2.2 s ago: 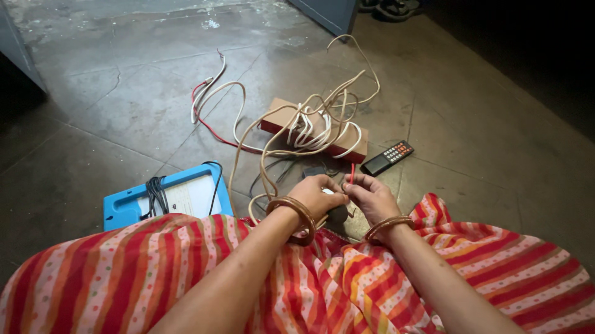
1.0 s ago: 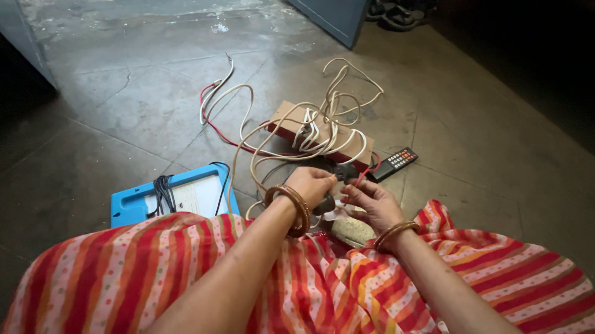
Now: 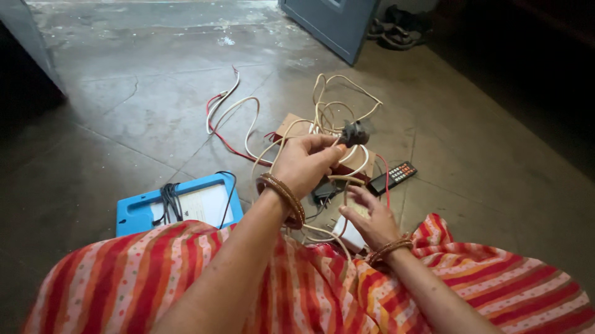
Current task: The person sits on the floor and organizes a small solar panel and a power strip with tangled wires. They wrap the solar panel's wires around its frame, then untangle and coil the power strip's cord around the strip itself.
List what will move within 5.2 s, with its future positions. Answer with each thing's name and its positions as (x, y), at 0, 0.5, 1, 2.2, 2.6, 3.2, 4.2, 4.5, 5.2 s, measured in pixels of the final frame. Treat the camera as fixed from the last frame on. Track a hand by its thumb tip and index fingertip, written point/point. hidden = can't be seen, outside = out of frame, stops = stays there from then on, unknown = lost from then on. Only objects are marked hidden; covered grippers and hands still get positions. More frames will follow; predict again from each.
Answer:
beige cable with black plug: (316, 135) (323, 172) (322, 173) (322, 161) (326, 162) (330, 152) (326, 128) (321, 121) (334, 130)
left hand: (342, 147)/(344, 146) (299, 124)/(295, 128) (298, 147)/(296, 141) (295, 165)/(296, 136) (329, 190)/(322, 179) (331, 160)/(296, 167) (333, 154)/(336, 143) (337, 158)/(338, 152) (327, 138)/(326, 135)
right hand: (344, 209)/(351, 190) (394, 124)/(390, 134) (360, 173)/(365, 151) (343, 181)/(335, 181) (338, 186)/(331, 166) (379, 152)/(367, 145) (342, 168)/(330, 163) (347, 159)/(340, 156) (353, 157)/(339, 149)

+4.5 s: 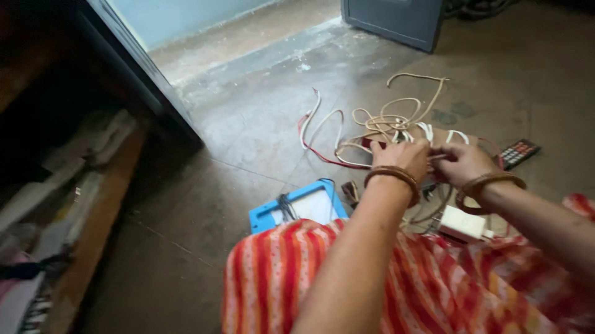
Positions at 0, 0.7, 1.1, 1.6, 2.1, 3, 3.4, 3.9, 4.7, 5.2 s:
beige cable with black plug: (400, 128) (414, 134) (419, 143) (430, 125) (457, 116) (464, 98) (472, 86) (460, 64) (451, 129) (460, 128)
left hand: (421, 161)/(422, 154) (407, 143)/(406, 141) (418, 72)/(429, 77) (418, 24)/(443, 3) (407, 52)/(395, 51) (471, 70)/(459, 49) (494, 104)/(462, 54) (478, 86)/(458, 58) outside outside
right hand: (434, 159)/(426, 157) (439, 156)/(423, 151) (429, 156)/(429, 133) (413, 146)/(422, 128) (469, 96)/(470, 78) (480, 6)/(472, 24) outside/(487, 3) outside/(478, 11) (428, 122)/(427, 86) (450, 106)/(444, 104)

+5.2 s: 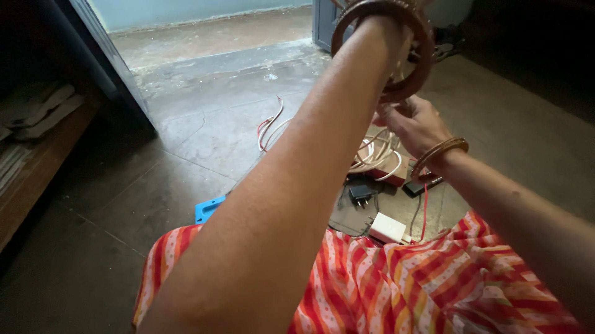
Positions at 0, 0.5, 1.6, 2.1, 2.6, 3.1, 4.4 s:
red and brown power strip with white cord: (378, 164) (378, 164) (378, 164) (360, 151) (358, 151) (340, 149) (340, 149)
beige cable with black plug: (386, 125) (381, 101) (327, 141) (325, 156) (327, 155) (336, 145) (326, 148)
left hand: outside (353, 41)/(340, 33) (326, 141)/(323, 127) (313, 143)/(318, 154) (318, 138)/(321, 147) (316, 163)/(295, 155) (345, 154)/(348, 153)
right hand: (379, 103)/(377, 104) (368, 87)/(363, 98) (331, 129)/(332, 127) (365, 176)/(370, 162) (384, 186)/(401, 162) (382, 117)/(379, 122) (337, 127)/(342, 125)

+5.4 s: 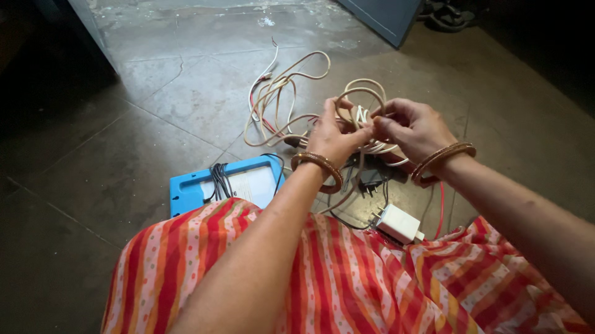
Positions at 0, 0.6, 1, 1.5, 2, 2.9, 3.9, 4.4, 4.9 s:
beige cable with black plug: (344, 116) (345, 117) (324, 112) (338, 126) (340, 127) (287, 97) stops
left hand: (370, 131)/(347, 109) (368, 122)/(351, 103) (315, 108)/(305, 99) (360, 110)/(364, 111) (351, 103)/(354, 144) (347, 118)/(323, 111) (335, 128)/(333, 119) (335, 135)/(336, 125) (354, 161)/(354, 141)
right hand: (380, 120)/(376, 118) (372, 146)/(381, 113) (413, 103)/(411, 95) (376, 140)/(370, 140) (395, 144)/(383, 131) (409, 165)/(430, 145) (353, 140)/(363, 131) (352, 141)/(365, 136) (359, 156)/(370, 152)

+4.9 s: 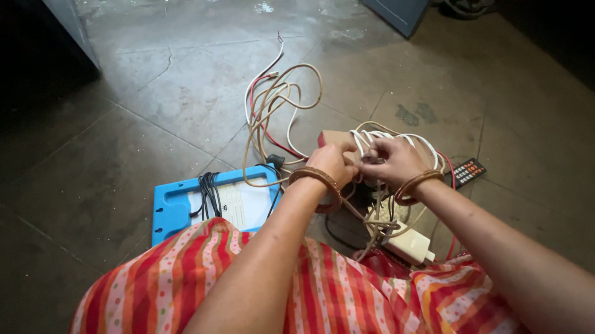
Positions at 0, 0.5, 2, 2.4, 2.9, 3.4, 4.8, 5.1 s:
left hand: (355, 171)/(355, 149) (354, 175)/(355, 154) (350, 173)/(342, 167) (346, 169)/(349, 154) (372, 190)/(361, 171) (358, 174)/(355, 166) (282, 135)/(285, 115) (341, 171)/(344, 152)
right hand: (360, 165)/(372, 161) (362, 182)/(370, 149) (360, 181)/(360, 162) (368, 170)/(361, 166) (368, 161)/(377, 158) (368, 173)/(367, 162) (360, 179)/(365, 157) (370, 178)/(382, 154)

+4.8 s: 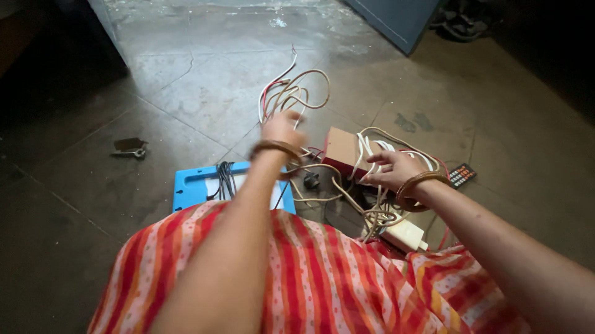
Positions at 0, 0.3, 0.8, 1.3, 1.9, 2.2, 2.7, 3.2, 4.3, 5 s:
left hand: (297, 136)/(300, 117) (351, 171)/(354, 155) (356, 181)/(352, 160) (359, 169)/(359, 149) (361, 163)/(357, 143) (360, 164)/(356, 144) (358, 165)/(356, 147) (356, 167)/(356, 149) (338, 162)/(321, 123) (359, 168)/(327, 153)
right hand: (368, 182)/(373, 162) (377, 182)/(388, 160) (369, 171)/(372, 163) (389, 169)/(392, 151) (378, 183)/(378, 142) (378, 181)/(374, 138) (379, 183)/(374, 137) (376, 187)/(366, 134) (373, 180)/(363, 136) (382, 168)/(367, 145)

